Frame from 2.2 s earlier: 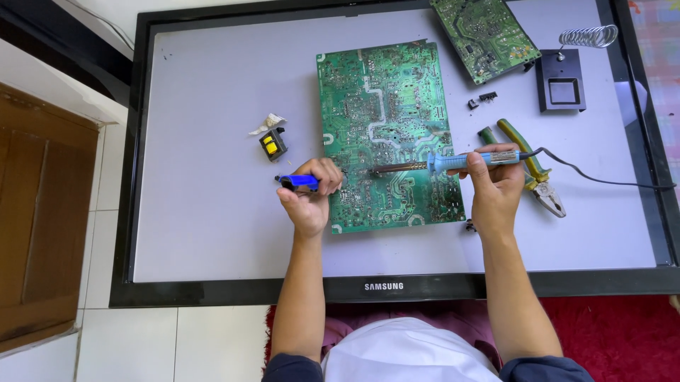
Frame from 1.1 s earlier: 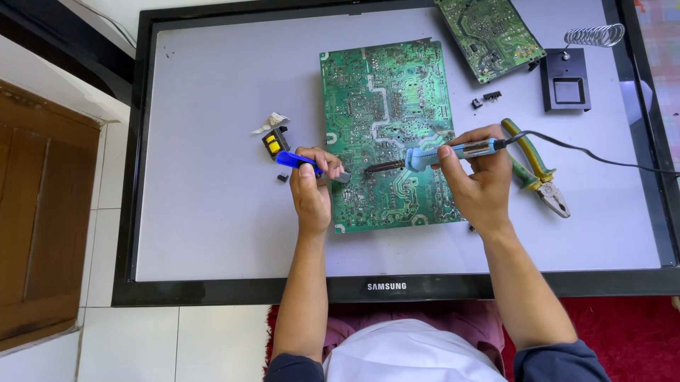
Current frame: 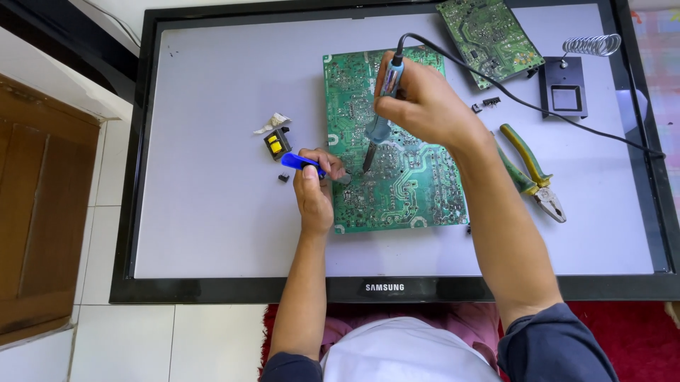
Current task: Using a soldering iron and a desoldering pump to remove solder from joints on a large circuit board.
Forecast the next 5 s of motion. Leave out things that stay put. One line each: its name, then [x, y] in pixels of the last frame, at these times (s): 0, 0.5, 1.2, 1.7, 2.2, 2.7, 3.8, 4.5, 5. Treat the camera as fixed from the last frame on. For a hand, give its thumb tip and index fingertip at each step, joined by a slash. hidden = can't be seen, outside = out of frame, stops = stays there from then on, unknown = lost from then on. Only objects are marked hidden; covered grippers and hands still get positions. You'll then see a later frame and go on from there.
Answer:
light blue soldering iron: [382, 119] [410, 128] [393, 138] [403, 157] [431, 153] [448, 178] [445, 170] [439, 164] [414, 152]
blue desoldering pump: [317, 169] [316, 171] [305, 167] [316, 156] [327, 158] [332, 159] [312, 180] [321, 166] [316, 167]
left hand: [311, 167]/[328, 170] [305, 168]/[326, 174] [288, 161]/[311, 165] [301, 147]/[322, 151] [315, 151]/[336, 151] [321, 152]/[342, 155] [275, 189]/[328, 194] [317, 164]/[334, 173] [310, 161]/[330, 171]
right hand: [382, 105]/[388, 99] [419, 110]/[427, 109] [391, 131]/[406, 122] [400, 157]/[408, 150] [441, 146]/[452, 141] [462, 179]/[469, 169] [466, 161]/[472, 163] [459, 154]/[469, 155] [419, 142]/[434, 137]

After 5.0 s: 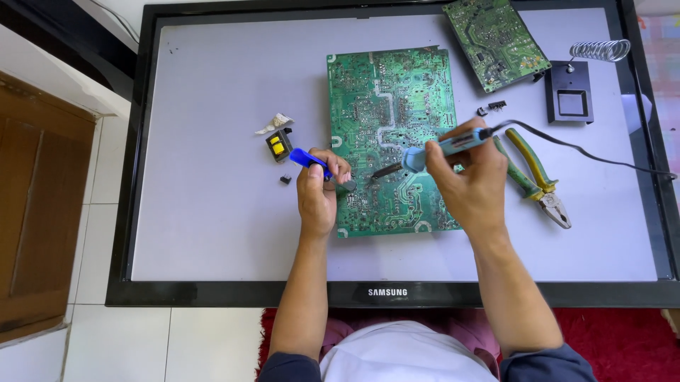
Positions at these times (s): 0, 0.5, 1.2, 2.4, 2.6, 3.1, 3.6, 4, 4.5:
light blue soldering iron: [424, 156] [447, 139] [447, 141] [459, 156] [456, 181] [453, 193] [453, 195] [450, 197] [445, 203]
right hand: [430, 145]/[445, 141] [463, 130]/[470, 127] [465, 125]/[467, 122] [478, 139]/[484, 146] [481, 171]/[479, 175] [474, 195]/[474, 196] [476, 199]/[474, 197] [473, 201]/[469, 198] [460, 211]/[458, 207]

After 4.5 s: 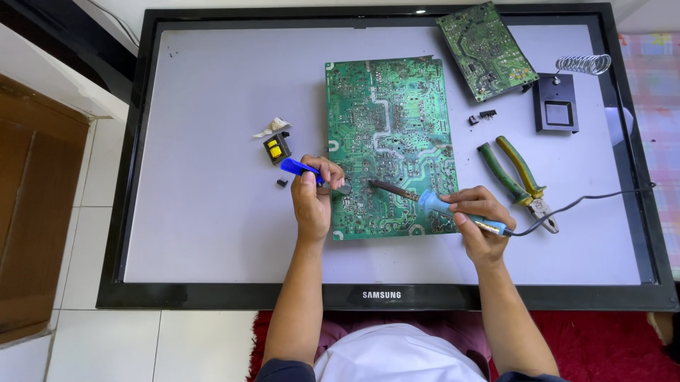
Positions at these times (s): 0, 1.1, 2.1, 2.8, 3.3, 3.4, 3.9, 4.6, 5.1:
light blue soldering iron: [439, 206] [443, 209] [445, 206] [439, 195] [422, 185] [416, 176] [418, 142] [442, 204] [451, 199]
right hand: [453, 213]/[451, 209] [457, 218]/[453, 215] [461, 211]/[456, 208] [451, 200]/[450, 199] [431, 196]/[425, 199] [422, 183]/[421, 187] [422, 133]/[427, 137] [454, 201]/[454, 200] [468, 186]/[469, 208]

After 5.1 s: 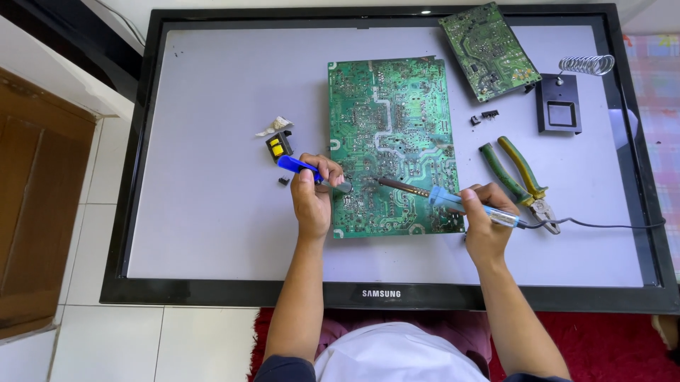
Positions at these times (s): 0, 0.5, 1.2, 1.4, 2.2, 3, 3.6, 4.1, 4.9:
light blue soldering iron: [449, 201] [439, 201] [409, 166] [396, 160] [421, 172] [442, 208] [474, 195] [446, 194] [441, 190]
blue desoldering pump: [314, 174] [315, 174] [311, 173] [304, 170] [328, 148] [341, 161] [350, 162] [329, 174] [341, 166]
left hand: [306, 169]/[326, 178] [306, 169]/[326, 179] [300, 168]/[320, 173] [291, 163]/[311, 165] [319, 145]/[337, 142] [330, 155]/[348, 157] [367, 166]/[367, 163] [311, 183]/[341, 179] [339, 166]/[354, 168]
right hand: [466, 188]/[468, 210] [453, 187]/[457, 210] [413, 154]/[428, 170] [404, 143]/[418, 157] [433, 156]/[438, 177] [443, 206]/[451, 214] [491, 181]/[498, 202] [464, 179]/[466, 199] [457, 174]/[461, 197]

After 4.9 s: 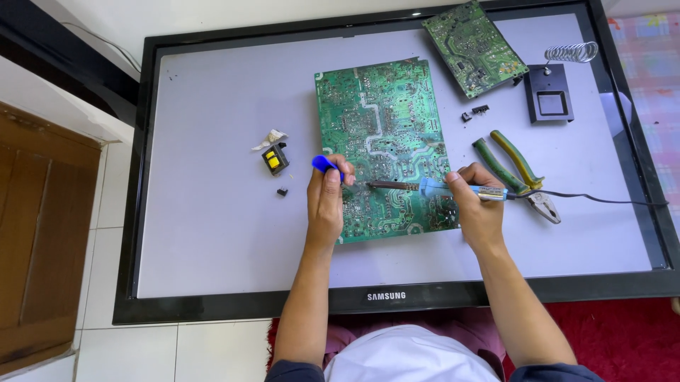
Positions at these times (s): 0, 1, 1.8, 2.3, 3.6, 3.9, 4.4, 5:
light blue soldering iron: [437, 188] [375, 148] [445, 178] [469, 168] [405, 158] [397, 173] [398, 172] [412, 181]
blue desoldering pump: [335, 172] [311, 174] [333, 165] [355, 167] [325, 173] [307, 175] [315, 174] [321, 166]
left hand: [332, 172]/[347, 172] [297, 170]/[317, 172] [322, 159]/[340, 162] [370, 168]/[371, 170] [318, 172]/[337, 176] [291, 169]/[312, 175] [307, 170]/[321, 171] [311, 161]/[329, 160]
right hand: [451, 171]/[457, 193] [371, 133]/[383, 143] [454, 156]/[465, 178] [486, 146]/[491, 167] [404, 158]/[413, 161] [390, 173]/[401, 174] [398, 165]/[414, 173] [410, 181]/[423, 189]

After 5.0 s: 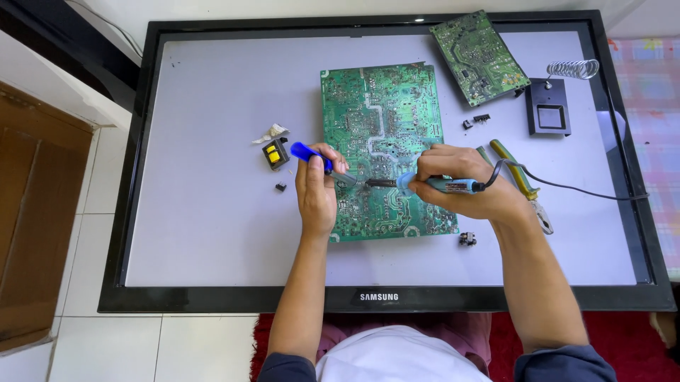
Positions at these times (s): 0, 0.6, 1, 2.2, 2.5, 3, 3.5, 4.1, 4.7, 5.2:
light blue soldering iron: [415, 184] [446, 190] [460, 189] [450, 174] [440, 186] [442, 194] [441, 190] [411, 161] [386, 146] [417, 164]
blue desoldering pump: [325, 163] [340, 163] [351, 161] [312, 175] [312, 175] [312, 176] [312, 179] [318, 184] [320, 174] [315, 163]
left hand: [316, 158]/[334, 158] [333, 159]/[351, 161] [351, 164]/[365, 164] [308, 174]/[322, 177] [313, 172]/[324, 178] [311, 172]/[323, 178] [287, 188]/[322, 182] [296, 182]/[331, 196] [314, 169]/[331, 173] [302, 155]/[321, 159]
right hand: [413, 184]/[426, 193] [454, 171]/[463, 186] [468, 171]/[475, 189] [462, 160]/[466, 180] [454, 168]/[459, 187] [456, 176]/[462, 197] [455, 171]/[461, 192] [423, 144]/[420, 159] [389, 130]/[396, 139] [432, 148]/[434, 160]

